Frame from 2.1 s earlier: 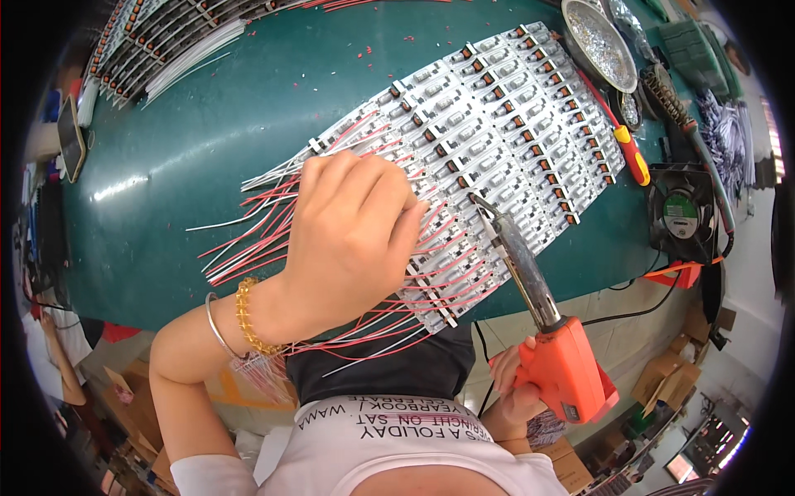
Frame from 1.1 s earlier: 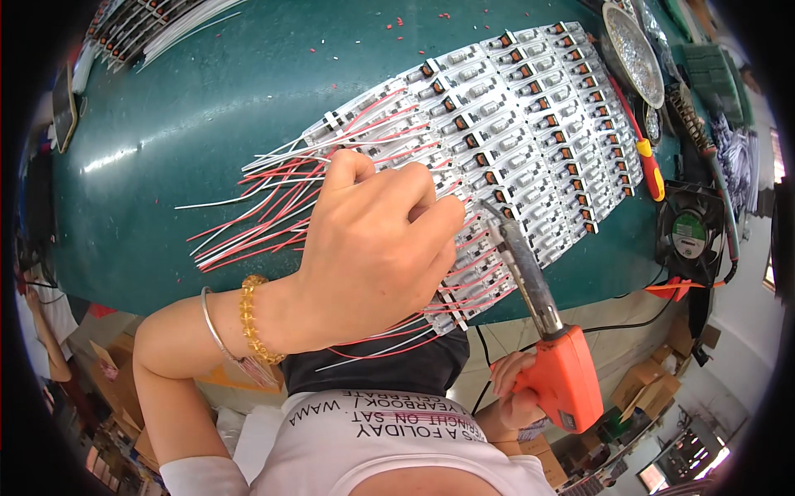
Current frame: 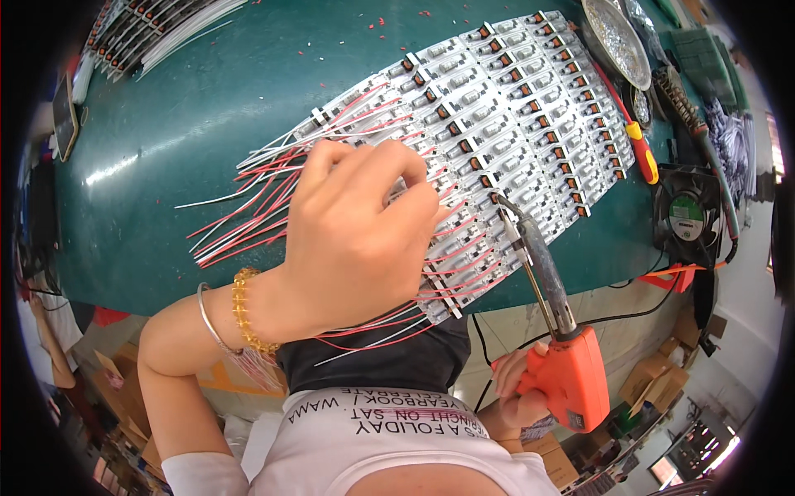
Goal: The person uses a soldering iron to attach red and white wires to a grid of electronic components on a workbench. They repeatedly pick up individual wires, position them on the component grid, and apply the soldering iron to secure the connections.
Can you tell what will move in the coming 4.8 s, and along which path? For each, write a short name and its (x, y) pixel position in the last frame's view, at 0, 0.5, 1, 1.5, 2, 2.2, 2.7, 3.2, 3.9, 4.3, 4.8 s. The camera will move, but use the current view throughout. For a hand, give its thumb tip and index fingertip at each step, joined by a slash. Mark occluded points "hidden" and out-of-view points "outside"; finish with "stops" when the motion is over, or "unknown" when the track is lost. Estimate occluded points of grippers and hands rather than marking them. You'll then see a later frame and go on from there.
orange soldering gun: (566, 353) (545, 359) (565, 350) (576, 322) (571, 329) (579, 343) (549, 360) (559, 368) (566, 377) (541, 370) (564, 378)
few white wires: hidden hidden hidden (220, 15) (198, 25) (323, 153) (436, 245) (441, 246) (461, 256) (455, 259) (453, 258)
left hand: (422, 210)/(417, 220) (428, 228)/(423, 235) (433, 229)/(426, 236) (200, 37)/(211, 14) (200, 34)/(191, 42) (296, 146)/(285, 152) (416, 256)/(415, 258) (419, 259)/(421, 253) (444, 269)/(438, 278) (436, 266)/(432, 278) (436, 269)/(435, 278)
right hand: (522, 413)/(528, 336) (492, 395)/(509, 349) (526, 408)/(539, 336) (554, 367)/(552, 310) (544, 378)/(546, 316) (545, 395)/(548, 323) (491, 383)/(502, 371) (506, 404)/(523, 356) (528, 435)/(528, 361) (505, 394)/(508, 379) (520, 433)/(534, 362)

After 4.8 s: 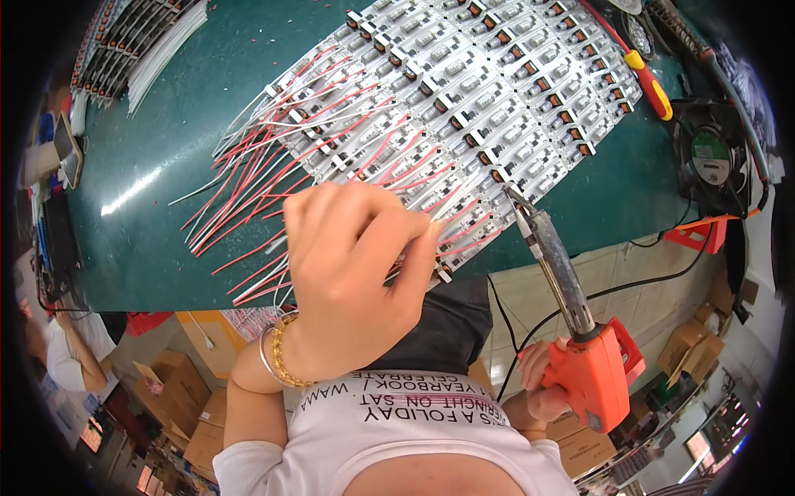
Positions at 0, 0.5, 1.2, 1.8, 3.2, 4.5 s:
orange soldering gun: (589, 353) (567, 355) (568, 346) (568, 350) (737, 125) (599, 370)
few white wires: (439, 216) (452, 232) (452, 231) (452, 229) (426, 237) (469, 243)
left hand: (423, 231)/(417, 240) (431, 245)/(428, 252) (432, 238)/(429, 248) (433, 246)/(428, 248) (420, 245)/(410, 245) (448, 251)/(441, 258)
right hand: (539, 417)/(556, 335) (522, 379)/(525, 375) (529, 382)/(520, 364) (529, 385)/(523, 353) (732, 161)/(697, 138) (569, 420)/(579, 345)

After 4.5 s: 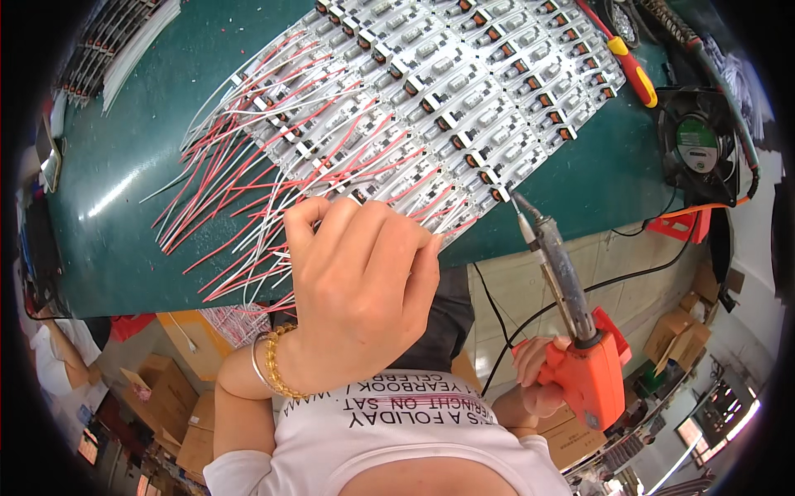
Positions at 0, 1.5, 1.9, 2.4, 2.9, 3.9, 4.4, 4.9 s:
orange soldering gun: (586, 357) (604, 101) (611, 101) (593, 117) (596, 107) (637, 114) stops
few white wires: (437, 232) outside outside (335, 30) (333, 31) hidden hidden hidden
left hand: (416, 241)/(408, 249) (342, 10)/(327, 13) (347, 3)/(330, 8) (349, 25)/(333, 24) (347, 24)/(331, 24) (217, 7)/outside (188, 15)/(186, 1) (200, 13)/(190, 1)
right hand: (559, 409)/(563, 332) (579, 169)/(577, 131) (613, 175)/(579, 130) (572, 181)/(573, 152) (587, 178)/(572, 145) (625, 163)/(590, 121) (616, 154)/(589, 122) (618, 154)/(589, 121)

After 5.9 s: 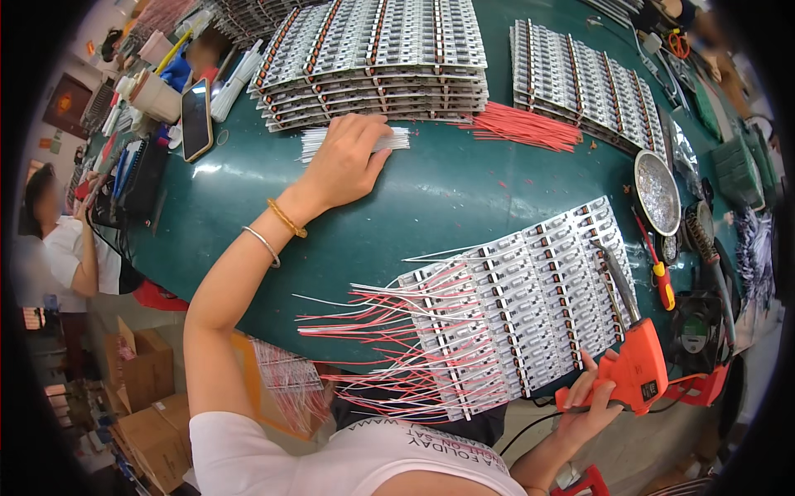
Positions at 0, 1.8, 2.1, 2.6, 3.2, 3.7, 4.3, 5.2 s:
orange soldering gun: (637, 350) (673, 425) (643, 372) (605, 354) (611, 376) (596, 384) (602, 388) (593, 396)
bundle of white wires: hidden (461, 226) (503, 273) (510, 294) (511, 295) (509, 308) (512, 308) (510, 326)
left hand: (386, 153)/(389, 133) (469, 199)/(459, 194) (517, 254)/(508, 251) (509, 261)/(500, 263) (508, 261)/(500, 262) (512, 273)/(507, 274) (513, 273)/(507, 276) (513, 286)/(512, 286)
right hand: (614, 378)/(607, 349) (641, 456)/(659, 409) (619, 423)/(616, 365) (581, 400)/(579, 369) (581, 421)/(591, 375) (571, 430)/(583, 382) (568, 430)/(582, 385) (567, 439)/(576, 396)

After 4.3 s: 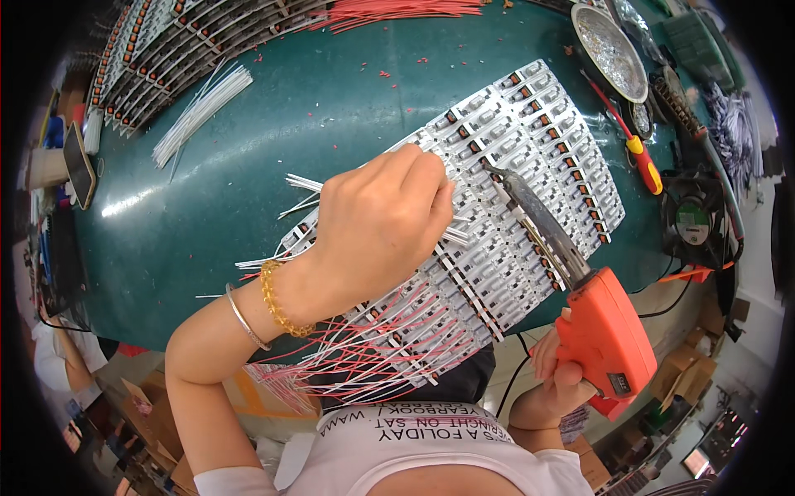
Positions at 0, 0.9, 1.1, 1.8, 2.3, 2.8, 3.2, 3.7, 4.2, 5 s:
orange soldering gun: (596, 308) (587, 316) (583, 314) (601, 328) (611, 331) (590, 325) (589, 335) (606, 343) (582, 338) (589, 352)
bundle of white wires: (447, 233) (452, 257) (453, 259) (453, 260) (472, 210) (475, 223) (475, 223) (478, 229) (481, 230) (488, 246)
left hand: (436, 185)/(427, 192) (441, 202)/(438, 204) (444, 202)/(438, 205) (454, 212)/(442, 211) (454, 210)/(438, 217) (460, 212)/(449, 219) (459, 214)/(449, 220) (462, 227)/(458, 226) (458, 227)/(456, 227) (467, 241)/(465, 243)
right hand: (564, 373)/(570, 303) (566, 380)/(565, 315) (553, 377)/(558, 321) (576, 386)/(571, 313) (587, 383)/(572, 322) (559, 390)/(567, 322) (548, 396)/(570, 328) (566, 405)/(572, 328) (550, 391)/(559, 343) (558, 410)/(554, 354)

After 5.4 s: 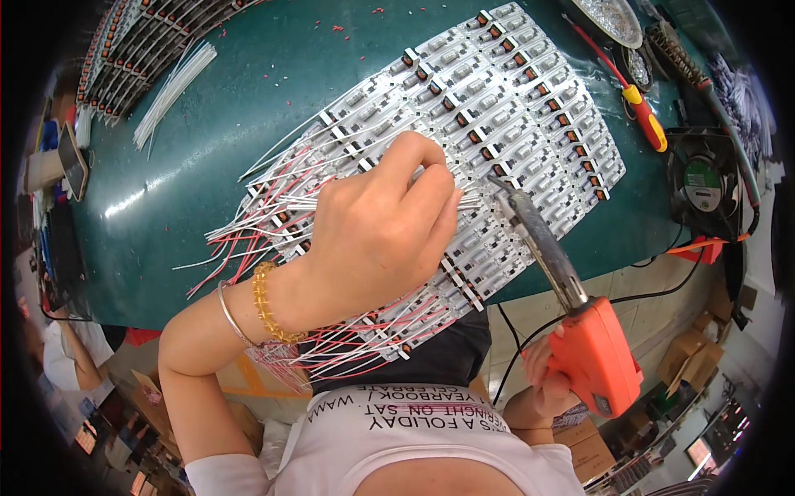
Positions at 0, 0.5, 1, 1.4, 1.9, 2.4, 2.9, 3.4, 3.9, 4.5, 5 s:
orange soldering gun: (588, 330) (598, 330) (591, 329) (580, 320) (580, 324) (577, 323) (732, 307) (697, 254) (589, 333) (590, 345) (582, 351)
bundle of white wires: (461, 200) (465, 201) (461, 212) (310, 222) (305, 221) (306, 223) (465, 219) (464, 222) (475, 219) (473, 218) (483, 215)
left hand: (442, 195)/(433, 199) (440, 196)/(441, 191) (443, 199)/(439, 194) (442, 195)/(441, 192) (440, 196)/(439, 193) (440, 195)/(439, 192) (441, 201)/(440, 200) (446, 214)/(442, 211) (447, 209)/(447, 208) (449, 208)/(448, 207) (457, 221)/(459, 221)
right hand: (535, 387)/(542, 334) (562, 394)/(569, 314) (554, 394)/(560, 316) (543, 386)/(538, 342) (529, 381)/(539, 334) (520, 379)/(540, 331) (679, 332)/(699, 260) (666, 312)/(647, 243) (555, 392)/(547, 341) (549, 404)/(560, 326) (546, 385)/(534, 380)

